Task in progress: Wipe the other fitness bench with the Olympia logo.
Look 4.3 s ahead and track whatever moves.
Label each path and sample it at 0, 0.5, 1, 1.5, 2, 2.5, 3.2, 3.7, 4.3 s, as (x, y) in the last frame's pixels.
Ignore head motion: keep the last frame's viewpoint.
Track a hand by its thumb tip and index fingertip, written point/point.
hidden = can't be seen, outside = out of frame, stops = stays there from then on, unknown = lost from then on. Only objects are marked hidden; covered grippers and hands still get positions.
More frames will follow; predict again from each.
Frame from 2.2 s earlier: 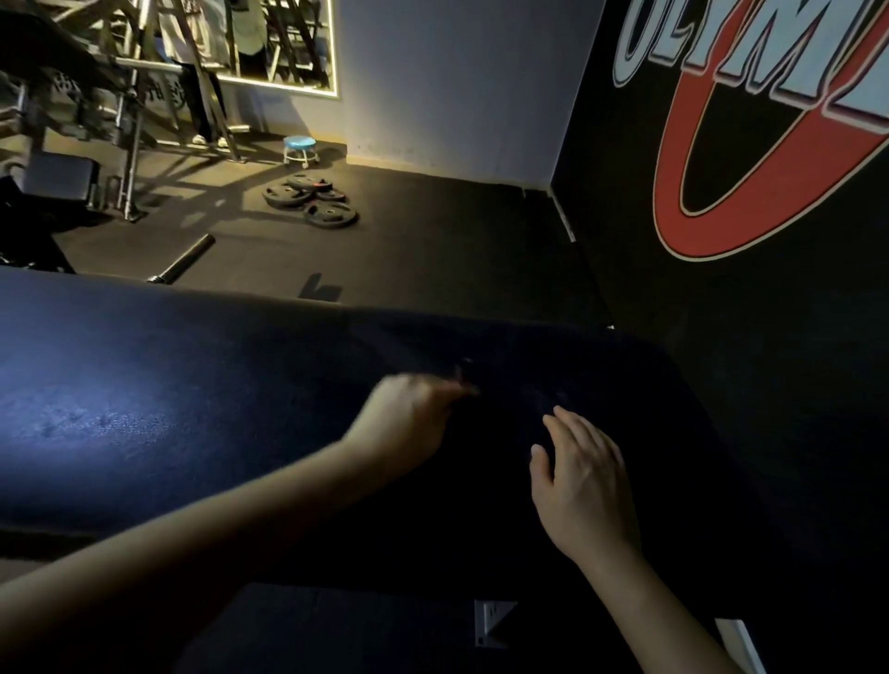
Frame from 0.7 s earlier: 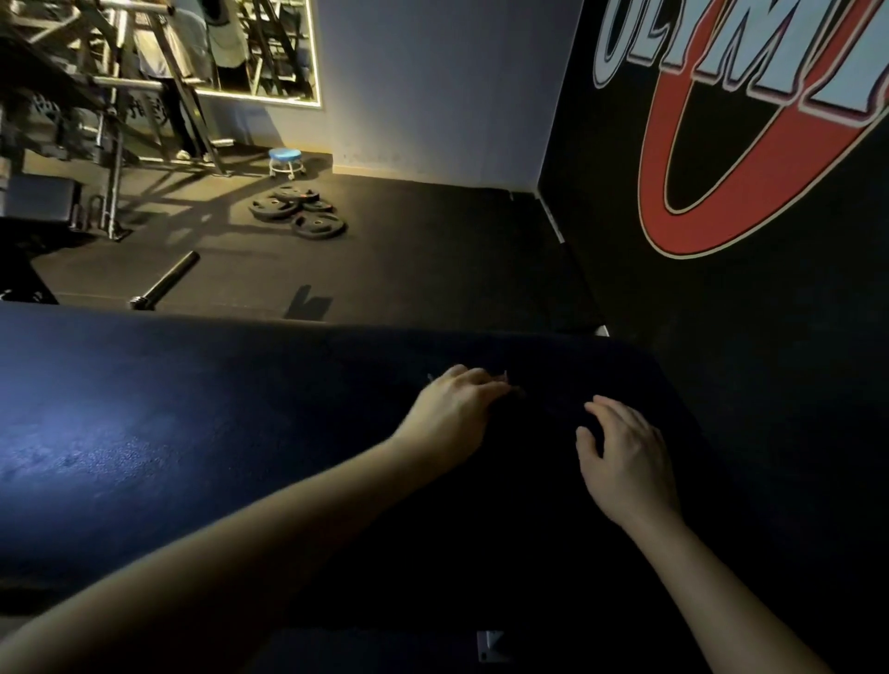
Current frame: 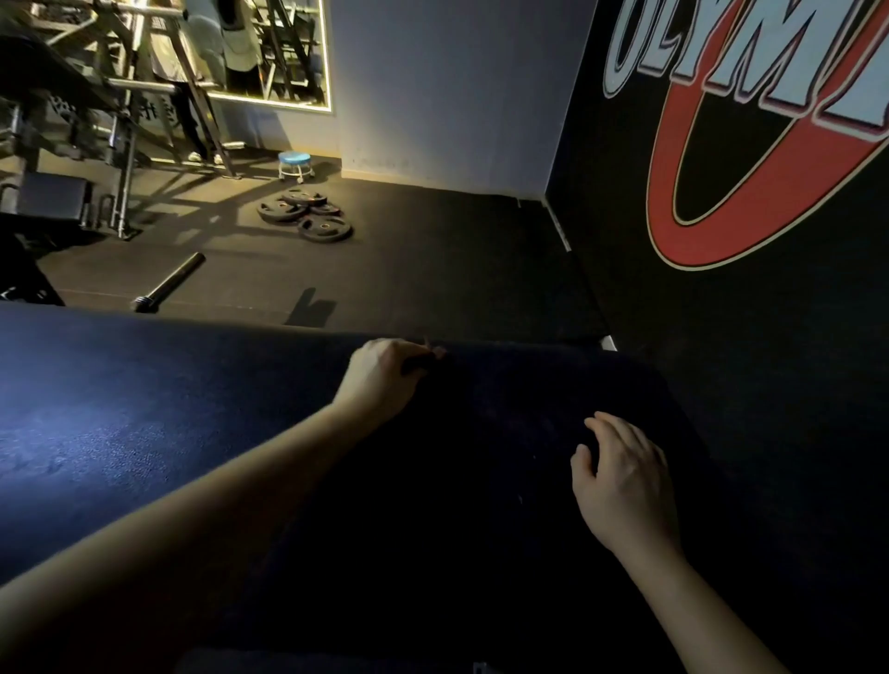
small dark red cloth: (425, 357) (496, 411) (475, 364) (551, 438) (576, 554) (560, 580) (486, 547) (490, 545) (465, 382)
left hand: (421, 367)/(435, 350) (495, 435)/(514, 414) (478, 377)/(489, 358) (535, 458)/(559, 439) (574, 589)/(598, 552) (562, 609)/(589, 572) (474, 526)/(481, 497) (425, 530)/(399, 492) (403, 546)/(384, 522)
right hand: (581, 448)/(587, 423) (581, 444)/(586, 419) (581, 442)/(585, 416) (623, 448)/(598, 418) (626, 449)/(597, 417) (620, 453)/(595, 423) (524, 537)/(513, 530) (507, 480)/(522, 443) (471, 371)/(475, 350)

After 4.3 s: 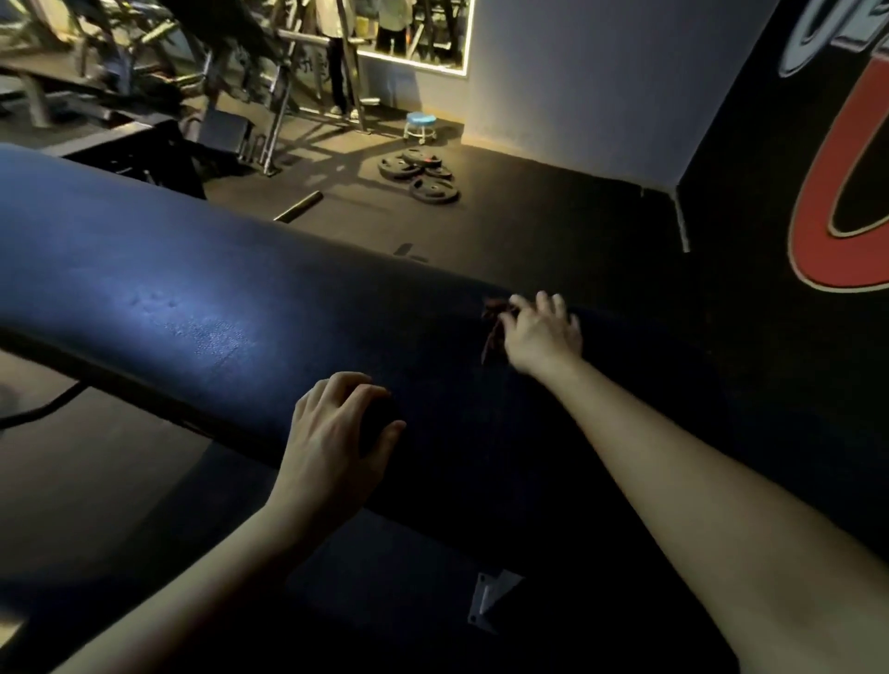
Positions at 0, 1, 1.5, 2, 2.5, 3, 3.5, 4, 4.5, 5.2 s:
small dark red cloth: (500, 324) (588, 347) (616, 379) (600, 475) (686, 465) (689, 551) (522, 510) (474, 447) (471, 343) (301, 483)
left hand: (397, 428)/(386, 404) (493, 401)/(486, 378) (509, 412)/(499, 389) (516, 438)/(508, 408) (593, 458)/(588, 424) (596, 456)/(587, 424) (435, 456)/(423, 435) (398, 489)/(386, 469) (367, 489)/(350, 464) (236, 486)/(233, 429)
right hand: (506, 312)/(518, 298) (604, 355)/(600, 337) (630, 375)/(631, 358) (604, 492)/(589, 453) (686, 481)/(679, 446) (696, 565)/(670, 516) (542, 524)/(501, 495) (500, 447)/(460, 430) (486, 350)/(466, 341) (270, 405)/(255, 471)

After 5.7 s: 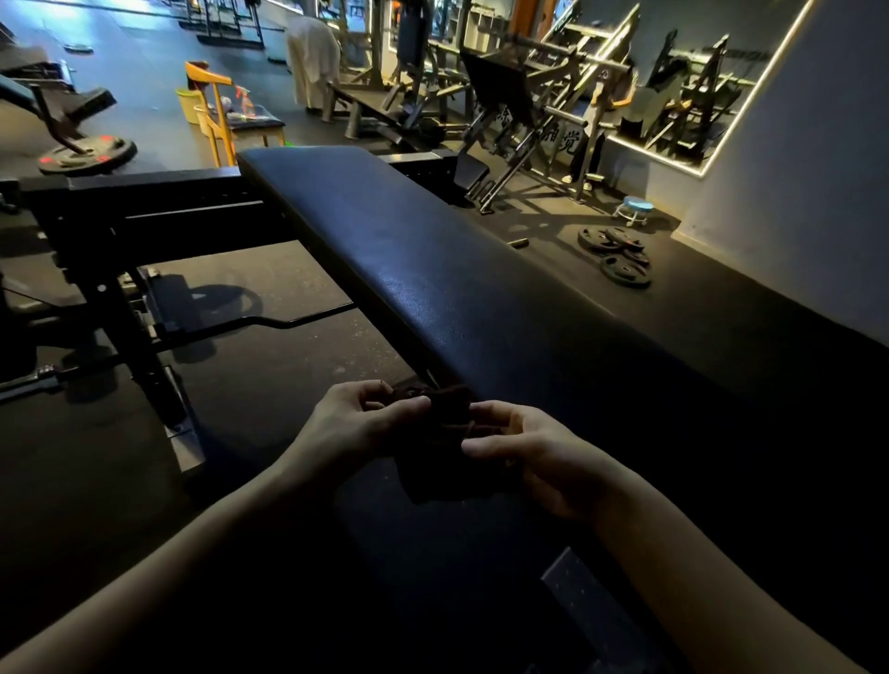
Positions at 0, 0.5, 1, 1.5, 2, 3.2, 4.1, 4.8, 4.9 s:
small dark red cloth: (444, 442) (453, 449) (439, 456) (417, 451) (373, 383) (385, 357) (412, 380) (409, 368) (406, 359)
left hand: (432, 396)/(417, 412) (424, 438)/(420, 415) (428, 472)/(413, 414) (403, 426)/(399, 425) (346, 367)/(348, 363) (395, 352)/(392, 342) (421, 375)/(421, 361) (413, 356)/(414, 352) (407, 349)/(409, 347)
right hand: (459, 446)/(447, 421) (487, 398)/(455, 437) (466, 448)/(463, 408) (437, 453)/(442, 445) (407, 374)/(406, 365) (408, 313)/(419, 302) (422, 313)/(420, 304) (479, 363)/(468, 348) (477, 362)/(467, 347)

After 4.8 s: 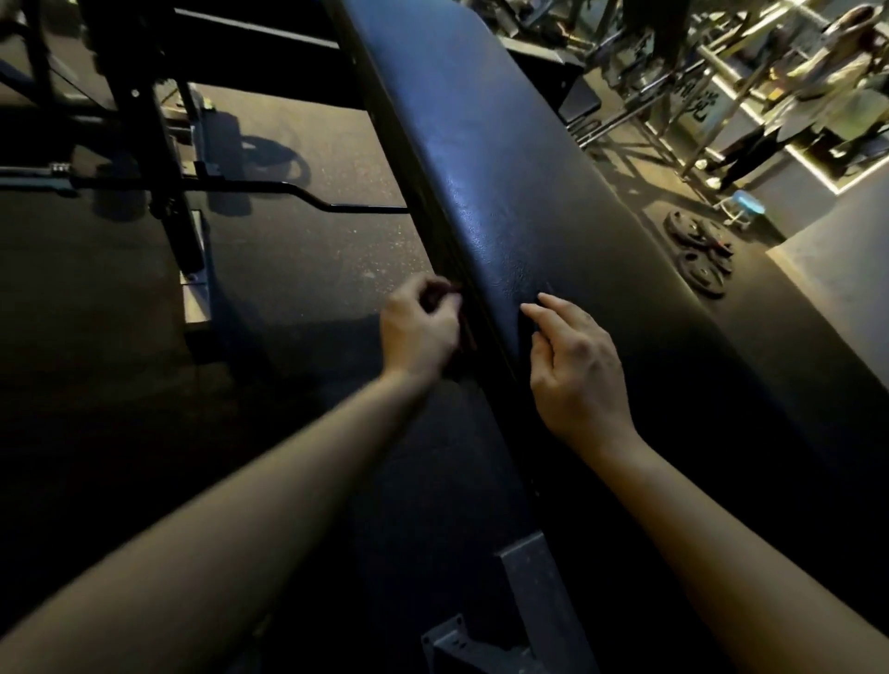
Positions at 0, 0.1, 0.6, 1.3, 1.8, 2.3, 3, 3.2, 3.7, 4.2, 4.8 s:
small dark red cloth: (446, 308) (446, 296) (449, 291) (484, 431) (490, 449) (490, 441) (411, 196) (385, 143) (366, 107) (365, 112) (366, 103)
left hand: (456, 295)/(460, 290) (451, 283)/(454, 281) (457, 278)/(458, 272) (499, 424)/(509, 413) (503, 440)/(513, 430) (496, 418)/(504, 409) (420, 184)/(422, 180) (384, 121)/(383, 118) (368, 91)/(367, 83) (372, 104)/(372, 95) (371, 96)/(373, 86)
right hand: (539, 335)/(528, 309) (537, 333)/(528, 307) (537, 335)/(526, 307) (537, 336)/(526, 308) (537, 334)/(526, 307) (536, 333)/(525, 305) (455, 165)/(448, 159) (451, 149)/(441, 145) (418, 107)/(414, 103) (414, 97)/(408, 92) (412, 102)/(407, 91)

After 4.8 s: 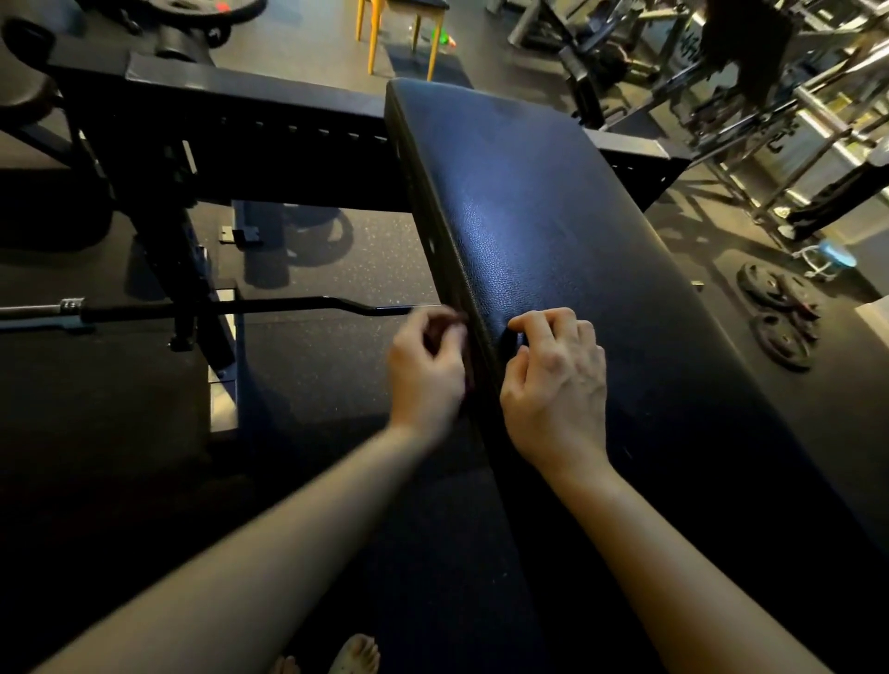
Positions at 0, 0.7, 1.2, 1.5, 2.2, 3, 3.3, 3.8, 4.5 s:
small dark red cloth: (451, 343) (446, 344) (431, 312) (429, 253) (428, 287) (421, 266) (405, 208) (406, 227) (387, 144)
left hand: (458, 329)/(463, 322) (446, 316)/(445, 311) (443, 310)/(438, 302) (429, 236)/(422, 232) (436, 278)/(435, 272) (435, 258)/(432, 257) (413, 200)/(411, 200) (416, 219)/(413, 211) (389, 124)/(388, 124)
right hand: (522, 353)/(514, 330) (525, 345)/(517, 332) (502, 273)/(506, 252) (500, 269)/(506, 250) (472, 196)/(477, 182) (472, 193)/(476, 178) (472, 193)/(475, 179) (469, 191)/(474, 173) (463, 190)/(470, 171)

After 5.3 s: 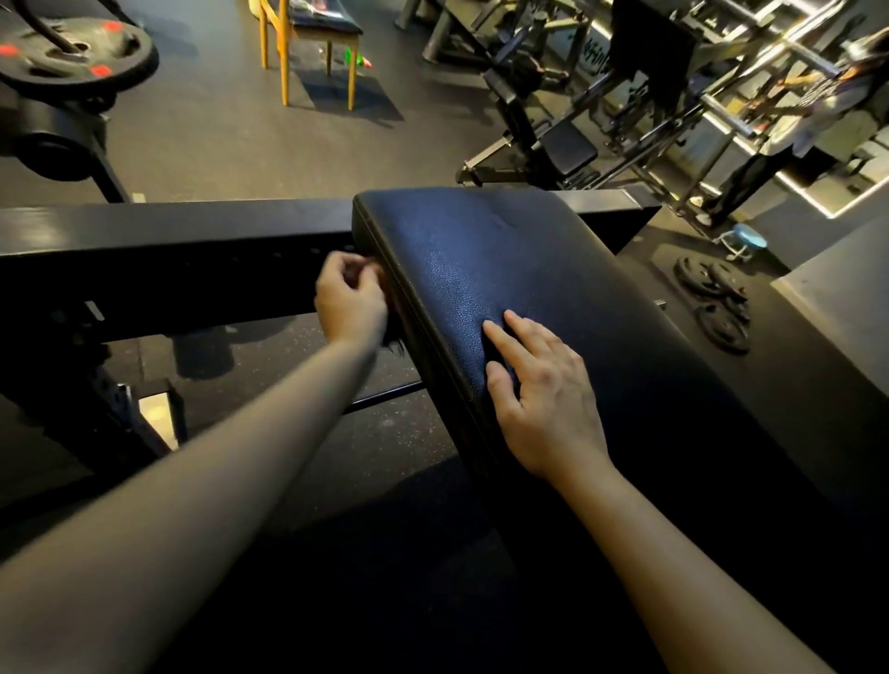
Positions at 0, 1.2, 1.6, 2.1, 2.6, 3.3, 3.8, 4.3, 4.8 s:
small dark red cloth: (375, 289) (405, 371) (374, 294) (381, 308) (436, 418) (454, 468) (477, 524) (382, 310) (371, 293)
left hand: (373, 269)/(374, 268) (407, 351)/(411, 352) (372, 279)/(377, 280) (386, 294)/(388, 295) (450, 406)/(449, 406) (465, 452)/(466, 452) (495, 502)/(493, 506) (390, 293)/(386, 298) (368, 258)/(365, 260)

